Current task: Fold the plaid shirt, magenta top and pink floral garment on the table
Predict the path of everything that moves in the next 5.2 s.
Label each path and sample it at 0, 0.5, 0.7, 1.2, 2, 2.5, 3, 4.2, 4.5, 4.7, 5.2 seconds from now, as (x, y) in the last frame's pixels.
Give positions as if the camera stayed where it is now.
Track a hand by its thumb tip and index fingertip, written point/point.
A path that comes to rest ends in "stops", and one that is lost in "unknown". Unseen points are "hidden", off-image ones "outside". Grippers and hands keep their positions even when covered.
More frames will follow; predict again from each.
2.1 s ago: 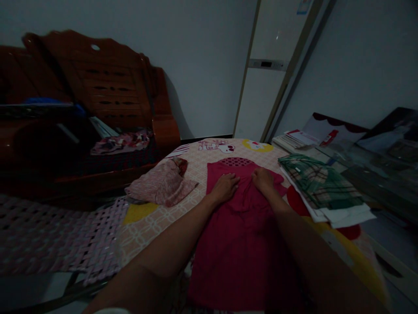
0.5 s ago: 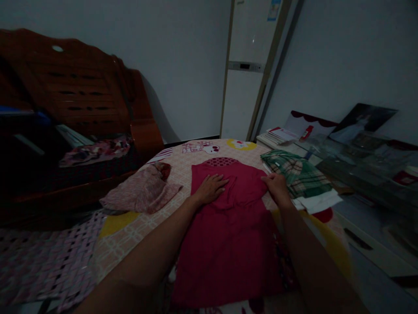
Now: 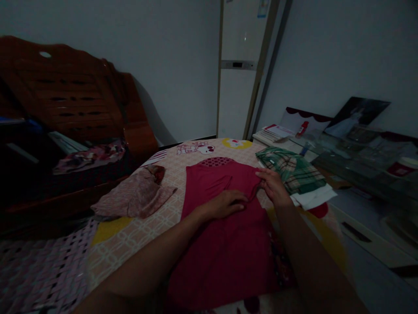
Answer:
left hand: (246, 205)/(252, 201) (240, 178)/(241, 175) (232, 167)/(236, 166) (219, 165)/(222, 161) (218, 180)/(222, 181) (232, 196)/(235, 197) (231, 199)/(234, 199) (216, 210)/(216, 210) (217, 208)/(217, 209) (217, 185)/(221, 186) (221, 180)/(225, 174)
right hand: (255, 173)/(258, 170) (257, 170)/(254, 169) (259, 172)/(258, 172) (257, 176)/(256, 173) (244, 179)/(240, 176) (238, 186)/(232, 183) (238, 187)/(232, 185) (228, 199)/(222, 193) (226, 205)/(219, 198) (225, 207)/(217, 199) (223, 208)/(215, 199)

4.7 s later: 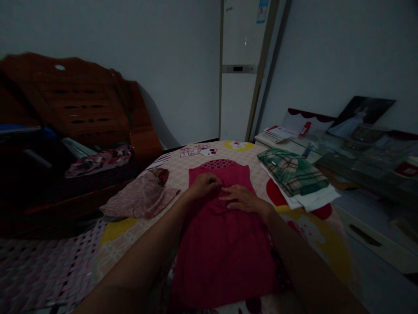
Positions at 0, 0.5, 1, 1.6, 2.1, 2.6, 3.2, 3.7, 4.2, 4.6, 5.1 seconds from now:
magenta top: (225, 228) (224, 227) (226, 229) (226, 228) (227, 226) (224, 222) (225, 200) stops
left hand: (219, 186)/(223, 188) (223, 182)/(227, 175) (223, 194)/(226, 184) (203, 224)/(206, 216) (210, 226)/(209, 220) (211, 200)/(210, 200) (208, 165)/(208, 166) (211, 173)/(213, 168) (213, 184)/(211, 171) (207, 183)/(206, 173) (209, 192)/(208, 180)
right hand: (227, 208)/(219, 201) (225, 209)/(217, 200) (228, 208)/(220, 203) (252, 217)/(248, 214) (247, 223)/(249, 218) (244, 200)/(244, 202) (233, 163)/(233, 163) (232, 172)/(230, 169) (235, 183)/(237, 173) (239, 186)/(239, 177) (237, 191)/(238, 181)

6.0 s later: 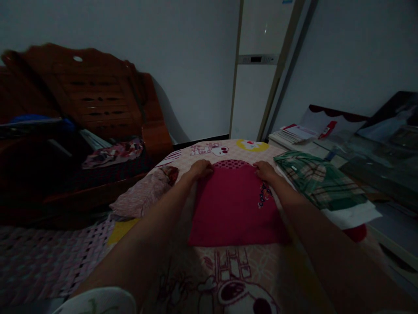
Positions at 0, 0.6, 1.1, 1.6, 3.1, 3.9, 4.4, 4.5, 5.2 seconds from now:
magenta top: (235, 206) (236, 205) (237, 220) (239, 226) (240, 218) stops
left hand: (210, 171)/(210, 169) (208, 169)/(212, 164) (205, 215)/(214, 210) (208, 218)/(213, 213) (256, 211)/(259, 199) stops
right hand: (256, 172)/(252, 168) (265, 172)/(259, 169) (277, 212)/(266, 205) (283, 216)/(272, 211) (277, 193)/(273, 193) (276, 189)/(273, 193) (268, 193)/(260, 187) (262, 198)/(255, 190) (276, 192)/(269, 189)

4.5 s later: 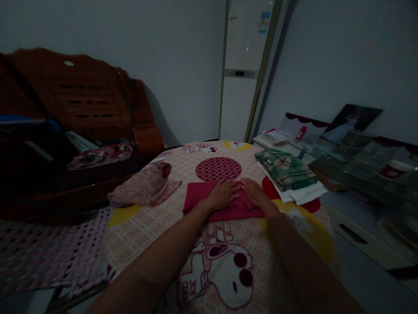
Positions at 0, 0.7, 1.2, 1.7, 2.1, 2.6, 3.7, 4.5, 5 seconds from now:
left hand: (239, 196)/(242, 188) (239, 196)/(241, 188) (249, 204)/(248, 207) (250, 204)/(247, 209) (243, 187)/(238, 194) (237, 191)/(234, 194) stops
right hand: (244, 186)/(239, 180) (254, 180)/(250, 179) (252, 182)/(249, 183) (249, 183)/(251, 181) (247, 187)/(245, 186) (244, 188)/(243, 186) (242, 189)/(244, 190) (245, 189)/(248, 190) (242, 188)/(241, 188)

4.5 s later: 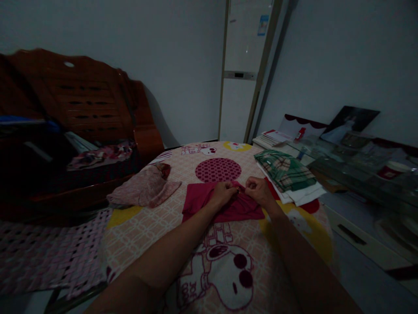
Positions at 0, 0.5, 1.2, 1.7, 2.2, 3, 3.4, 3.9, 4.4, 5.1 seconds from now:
magenta top: (225, 204) (225, 204) (225, 204) (225, 205) (225, 203) (223, 202) (224, 202) (223, 202) (257, 164) (287, 169)
right hand: (245, 189)/(248, 191) (242, 188)/(241, 188) (239, 186)/(237, 185) (241, 189)/(238, 182) (250, 183)/(247, 175) (249, 186)/(249, 184) (248, 187)/(249, 184) (248, 188)/(248, 186) (282, 167)/(284, 167) (313, 174)/(322, 169)

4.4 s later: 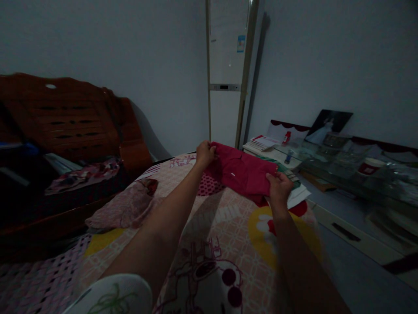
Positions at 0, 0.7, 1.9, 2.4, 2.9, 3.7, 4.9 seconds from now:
magenta top: (243, 173) (273, 175) stops
pink floral garment: (124, 208) (124, 208) (118, 207) (151, 212) (202, 198) (199, 192) (202, 200)
left hand: (215, 147)/(214, 146) (239, 170)/(239, 164) (165, 196)/(166, 197) (229, 209)/(234, 203) (206, 208)/(211, 197) (154, 189)/(158, 186) (171, 199)/(173, 180)
right hand: (267, 174)/(269, 173) (297, 178)/(305, 172) (231, 197)/(227, 195) unknown

